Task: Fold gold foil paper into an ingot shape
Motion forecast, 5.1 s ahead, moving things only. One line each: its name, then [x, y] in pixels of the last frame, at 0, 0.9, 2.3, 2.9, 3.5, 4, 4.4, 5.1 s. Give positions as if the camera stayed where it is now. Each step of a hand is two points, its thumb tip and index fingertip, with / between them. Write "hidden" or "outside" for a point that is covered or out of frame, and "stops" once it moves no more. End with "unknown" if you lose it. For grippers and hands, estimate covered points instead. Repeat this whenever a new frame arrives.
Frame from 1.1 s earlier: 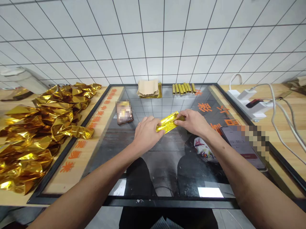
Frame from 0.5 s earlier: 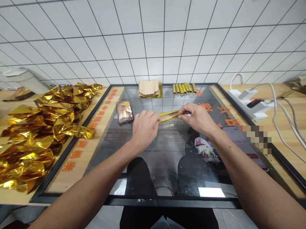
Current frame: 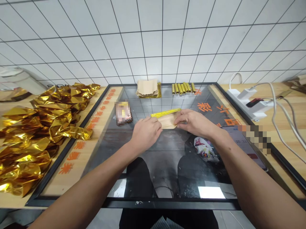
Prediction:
left hand: [160, 128]/[158, 131] [157, 124]/[154, 130] [156, 125]/[152, 129] [156, 124]/[166, 117] [162, 128]/[166, 126] [167, 130]/[166, 128] [164, 130]/[167, 128] [164, 130]/[168, 128]
right hand: [178, 125]/[174, 126] [175, 118]/[179, 121] [174, 117]/[181, 120] [174, 117]/[181, 120] [174, 116]/[182, 120] [174, 116]/[183, 120] [182, 115]/[187, 117] [174, 118]/[184, 114]

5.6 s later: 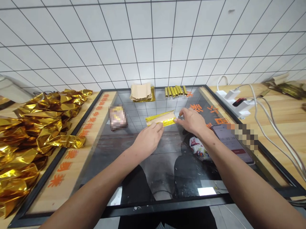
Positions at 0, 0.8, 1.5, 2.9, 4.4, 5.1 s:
left hand: [157, 134]/[163, 129] [156, 133]/[163, 128] [158, 133]/[164, 130] [154, 136]/[155, 132] [160, 137]/[162, 133] [165, 140]/[166, 131]
right hand: [176, 119]/[180, 116] [171, 118]/[179, 116] [166, 123]/[162, 123] [166, 132]/[164, 124] stops

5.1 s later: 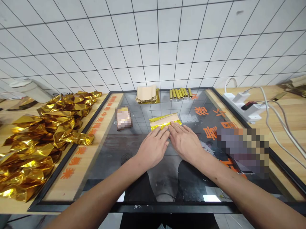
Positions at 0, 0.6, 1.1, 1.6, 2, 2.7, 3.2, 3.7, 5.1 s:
gold foil paper sheet: [165, 122] [164, 122] [165, 122] [165, 121] [164, 122] [165, 121] [165, 122] [164, 122] [174, 130]
left hand: [168, 142]/[169, 133] [169, 142]/[170, 133] [169, 142]/[171, 133] [168, 142]/[170, 133] [168, 142]/[170, 133] [167, 143]/[167, 133] [164, 144]/[160, 135] [165, 142]/[161, 132] [170, 141]/[175, 136]
right hand: [171, 135]/[168, 126] [176, 127]/[176, 118] [164, 137]/[165, 126] [168, 134]/[169, 125] [172, 132]/[172, 122] [168, 135]/[167, 127] [168, 134]/[168, 127] [172, 131]/[172, 125] [180, 127]/[175, 117]

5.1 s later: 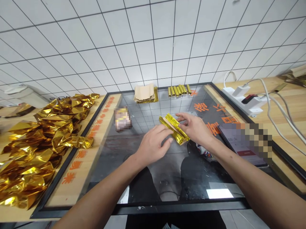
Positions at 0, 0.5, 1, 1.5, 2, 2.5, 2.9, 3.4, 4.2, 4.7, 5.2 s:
gold foil paper sheet: [175, 128] [174, 129] [174, 129] [174, 128] [172, 128] [172, 128] [170, 128] [168, 129] [172, 121] [175, 130] [176, 131]
left hand: [171, 139]/[176, 134] [174, 143]/[175, 136] [175, 145]/[176, 137] [177, 145]/[176, 135] [177, 144]/[175, 134] [174, 143]/[174, 133] [176, 145]/[174, 134] [159, 128]/[158, 125] [164, 126]/[157, 127] [178, 134]/[173, 139] [179, 136]/[175, 139]
right hand: [180, 125]/[175, 115] [179, 123]/[173, 116] [178, 126]/[172, 121] [185, 119]/[178, 116] [186, 123]/[181, 124] [184, 126]/[181, 128] [180, 126]/[176, 128] [180, 127]/[176, 128] [181, 116]/[181, 106] [177, 121]/[177, 109] [175, 121]/[176, 110]

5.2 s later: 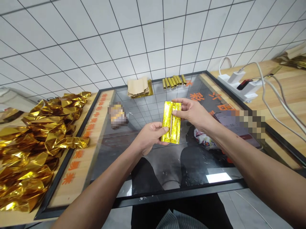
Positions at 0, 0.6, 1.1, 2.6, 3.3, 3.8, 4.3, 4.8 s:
gold foil paper sheet: [172, 123] [169, 127] [169, 128] [168, 128] [168, 130] [167, 130] [166, 132] [167, 135]
left hand: [175, 127]/[171, 131] [171, 121]/[170, 128] [172, 122]/[168, 128] [172, 123]/[170, 129] [174, 126]/[171, 130] [174, 129]/[170, 131] stops
right hand: [171, 113]/[171, 102] [168, 117]/[167, 104] [167, 117]/[166, 106] [165, 117]/[165, 105] [165, 118]/[165, 105] [164, 119]/[164, 106] [163, 120]/[163, 106] [165, 117]/[163, 105]

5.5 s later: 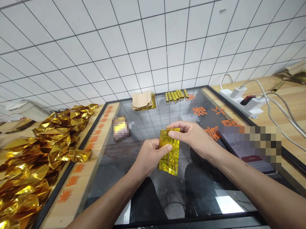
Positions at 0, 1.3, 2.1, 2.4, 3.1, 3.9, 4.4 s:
gold foil paper sheet: [169, 151] [174, 158] [173, 157] [172, 155] [172, 153] [174, 160] [172, 155]
left hand: [176, 146]/[172, 150] [167, 138]/[161, 147] [172, 141]/[168, 144] [179, 146]/[175, 149] [173, 138]/[170, 146] [165, 134]/[163, 142] [167, 136]/[163, 145]
right hand: [167, 134]/[167, 129] [165, 139]/[168, 143] [164, 140]/[168, 141] [165, 137]/[168, 139] [165, 135]/[169, 137] [163, 141]/[168, 144] [163, 138]/[168, 137]

